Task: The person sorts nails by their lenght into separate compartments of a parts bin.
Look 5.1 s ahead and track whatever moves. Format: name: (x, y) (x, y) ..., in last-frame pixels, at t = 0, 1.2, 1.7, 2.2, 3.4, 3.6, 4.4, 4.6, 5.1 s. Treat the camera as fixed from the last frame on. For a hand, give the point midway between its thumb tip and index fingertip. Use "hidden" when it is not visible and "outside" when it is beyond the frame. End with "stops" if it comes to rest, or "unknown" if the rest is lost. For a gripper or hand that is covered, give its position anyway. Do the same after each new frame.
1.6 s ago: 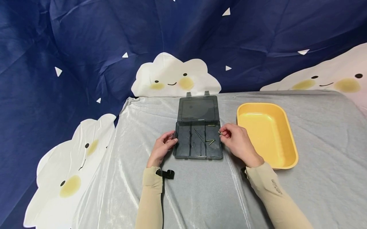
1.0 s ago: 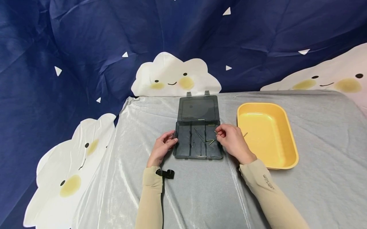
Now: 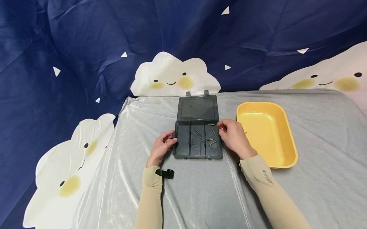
short brass nail: (245, 133) (245, 133) (245, 133) hidden hidden hidden (252, 146) (252, 147) hidden
right hand: (224, 127) (251, 129) (249, 137) (247, 140) (254, 146) (254, 146) (258, 145) (259, 147) (258, 150)

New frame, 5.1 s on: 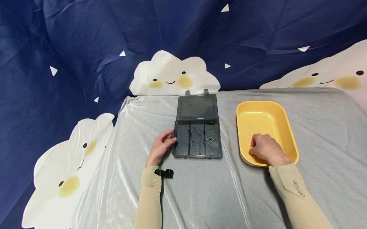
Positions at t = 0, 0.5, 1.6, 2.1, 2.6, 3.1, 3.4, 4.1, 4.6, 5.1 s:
short brass nail: hidden hidden (251, 142) (252, 141) (253, 140) (252, 138) (248, 137) (215, 145) (209, 146) (209, 146)
left hand: (179, 135) (179, 135) (179, 135) (179, 135) (179, 135) (179, 135) (179, 135) (179, 135) (179, 135) (178, 123)
right hand: (258, 150) (257, 148) (257, 145) (258, 143) (259, 143) (258, 140) (253, 139) (223, 147) (217, 139) (223, 122)

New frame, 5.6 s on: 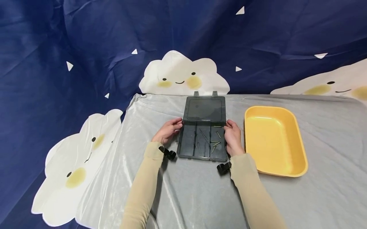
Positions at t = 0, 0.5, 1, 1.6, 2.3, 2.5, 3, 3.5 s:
dark gray parts bin with hinged lid: (204, 130) (204, 128) (204, 125) (202, 138) (202, 141) stops
left hand: (186, 122) (187, 122) (187, 119) (185, 121) (184, 140) (185, 144) (192, 153) (195, 154)
right hand: (231, 123) (231, 123) (231, 122) (232, 120) (223, 142) (221, 149) (219, 158) (220, 157)

